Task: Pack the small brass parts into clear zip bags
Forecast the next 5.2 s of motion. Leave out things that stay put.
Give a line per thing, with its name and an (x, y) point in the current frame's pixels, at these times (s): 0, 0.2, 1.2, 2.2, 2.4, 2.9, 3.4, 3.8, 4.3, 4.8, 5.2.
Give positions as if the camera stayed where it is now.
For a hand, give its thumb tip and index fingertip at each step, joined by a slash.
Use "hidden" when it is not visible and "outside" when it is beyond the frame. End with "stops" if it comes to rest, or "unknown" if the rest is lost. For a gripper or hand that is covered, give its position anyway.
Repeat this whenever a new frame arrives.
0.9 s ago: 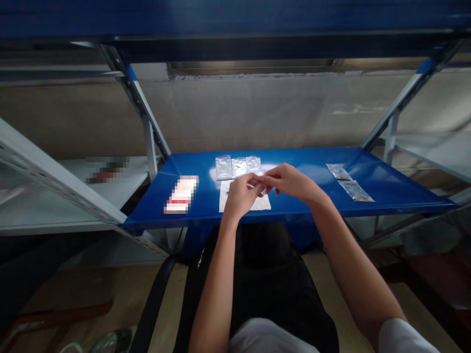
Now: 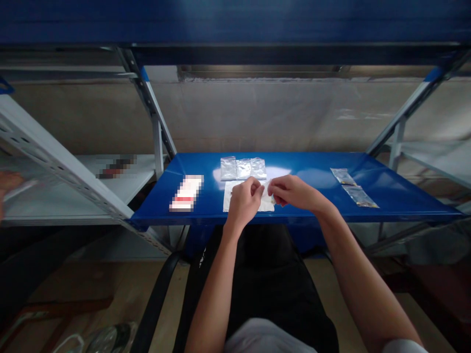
clear zip bag: (266, 193) (267, 192) (260, 183) (260, 190) (262, 190) (263, 188) (262, 188) (262, 188) (262, 185) (271, 176) (256, 181)
left hand: (263, 187)/(261, 193) (263, 189)/(261, 192) (252, 179)/(261, 177) (254, 186)/(252, 189) (256, 188)/(253, 191) (261, 198)/(255, 180) (262, 200)/(258, 181) (262, 199)/(257, 181) (262, 196)/(257, 180) (262, 187)/(250, 171) (256, 183)/(251, 174)
right hand: (270, 191)/(273, 200) (275, 192)/(279, 202) (274, 181)/(275, 175) (267, 182)/(271, 190) (269, 181)/(274, 188) (270, 183)/(275, 190) (269, 183)/(272, 189) (268, 184)/(271, 186) (268, 180)/(271, 182) (280, 172)/(281, 170) (263, 185)/(269, 181)

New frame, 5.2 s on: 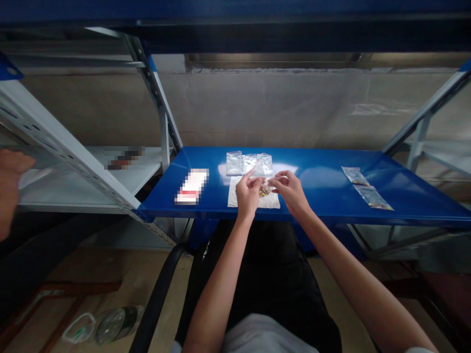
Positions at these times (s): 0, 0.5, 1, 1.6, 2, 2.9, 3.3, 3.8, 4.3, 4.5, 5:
clear zip bag: (262, 176) (252, 158) stops
clear zip bag: (374, 198) (374, 198) (374, 198) (372, 193) (367, 193) (283, 183) (275, 181) (274, 180) (285, 182) (286, 183) (282, 187)
left hand: (262, 179)/(257, 169) (248, 158)/(245, 149) (245, 162)/(247, 157) (349, 198)/(351, 190) (357, 198)/(354, 187) (277, 178)/(278, 181) (274, 180)/(277, 180) (267, 178)/(275, 179) (282, 175)/(281, 171) (285, 181)/(286, 179) (280, 187)/(290, 183)
right hand: (269, 181)/(276, 178) (258, 161)/(258, 159) (256, 164)/(254, 163) (378, 191)/(384, 186) (364, 201)/(370, 196) (291, 183)/(298, 191) (277, 170)/(282, 181) (277, 174)/(284, 185) (277, 170)/(285, 180) (279, 177)/(286, 186) (278, 181)/(286, 188)

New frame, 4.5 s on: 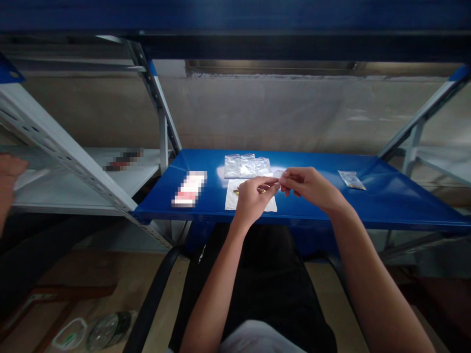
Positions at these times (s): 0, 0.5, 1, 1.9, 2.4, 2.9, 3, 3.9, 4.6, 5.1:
clear zip bag: (279, 186) (275, 191) (272, 189) (264, 190) (264, 190) (266, 192) (265, 192) (258, 185) (267, 177) (267, 178)
left hand: (281, 184)/(282, 182) (276, 191)/(285, 186) (275, 188)/(280, 184) (263, 184)/(266, 187) (258, 182)/(259, 186) (262, 184)/(269, 188) (262, 184)/(269, 186) (251, 181)/(257, 174) (262, 186)/(259, 169) (268, 192)/(261, 175)
right hand: (274, 180)/(281, 189) (274, 185)/(281, 192) (271, 183)/(278, 189) (267, 186)/(271, 192) (271, 191)/(273, 197) (268, 187)/(274, 196) (266, 186)/(273, 196) (264, 186)/(268, 186) (274, 176)/(276, 177) (271, 176)/(272, 179)

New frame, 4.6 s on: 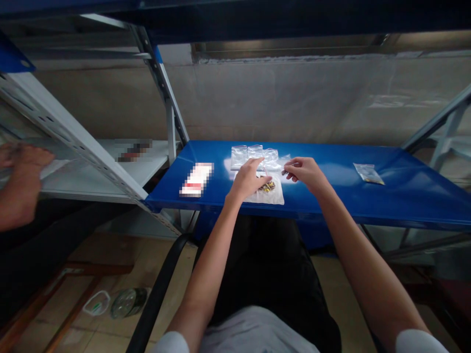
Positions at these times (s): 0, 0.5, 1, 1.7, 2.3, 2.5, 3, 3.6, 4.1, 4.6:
clear zip bag: (275, 169) (275, 169) (275, 166) (277, 162) (276, 155) (274, 156) stops
clear zip bag: (368, 174) (368, 174) (368, 174) (368, 174) (368, 174) (368, 174) (368, 174) (368, 174) (367, 170) (345, 174)
left hand: (270, 178)/(267, 160) (276, 184)/(269, 167) (278, 182)/(269, 164) (277, 181)/(270, 160) (261, 154)/(265, 142) (263, 154)/(268, 146) (266, 155)/(274, 149) (278, 161)/(283, 159) (330, 179)/(337, 172) (339, 177)/(332, 170)
right hand: (284, 168)/(285, 168) (280, 168)/(281, 170) (280, 163)/(282, 165) (281, 159)/(284, 159) (285, 155)/(289, 149) (281, 152)/(282, 150) (279, 155)/(276, 151) (281, 164)/(279, 159) (366, 171)/(372, 167) (341, 184)/(341, 185)

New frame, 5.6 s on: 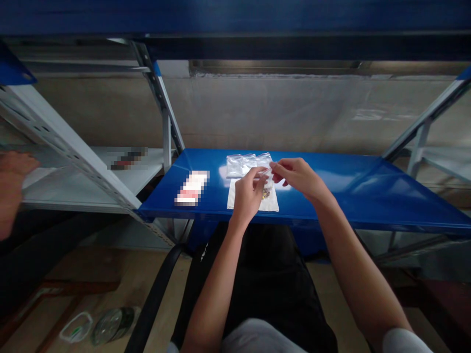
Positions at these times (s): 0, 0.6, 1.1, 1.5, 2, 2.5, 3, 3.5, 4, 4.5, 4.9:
clear zip bag: (268, 178) (272, 180) (273, 181) (272, 182) (271, 184) (271, 187) (266, 190) (265, 191) (264, 181) (260, 186) (259, 185)
left hand: (268, 176)/(271, 171) (274, 183)/(277, 176) (275, 183)/(277, 176) (280, 186)/(277, 176) (279, 182)/(276, 177) (276, 182)/(272, 188) (260, 179)/(259, 185) (260, 185)/(269, 184) (261, 182)/(265, 179) (254, 183)/(258, 178) (246, 181)/(248, 176)
right hand: (268, 164)/(273, 177) (276, 167)/(280, 177) (276, 168)/(280, 178) (275, 170)/(281, 179) (270, 172)/(278, 180) (266, 178)/(275, 183) (268, 183)/(273, 188) (270, 183)/(273, 192) (273, 168)/(278, 172) (267, 182)/(270, 183) (268, 182)/(273, 183)

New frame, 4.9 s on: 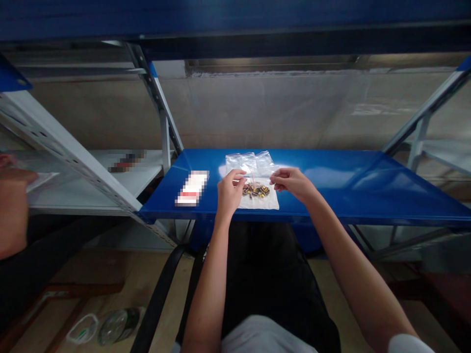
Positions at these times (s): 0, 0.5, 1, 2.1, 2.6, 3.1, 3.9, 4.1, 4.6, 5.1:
clear zip bag: (258, 183) (262, 185) (263, 185) (265, 171) (256, 174) (254, 176) (248, 162) stops
left hand: (246, 180)/(248, 175) (261, 196)/(257, 175) (261, 194)/(258, 176) (265, 186)/(255, 166) (250, 177)/(244, 166) (257, 181)/(246, 168) (245, 166)/(240, 160) (245, 168)/(241, 161) (230, 180)/(230, 179) (230, 181)/(231, 182)
right hand: (267, 179)/(272, 181) (265, 183)/(271, 183) (264, 181)/(271, 183) (269, 169)/(273, 172) (264, 176)/(269, 178) (263, 174)/(270, 176) (254, 165)/(256, 168) (253, 164)/(256, 162) (275, 175)/(276, 174) (279, 178)/(278, 177)

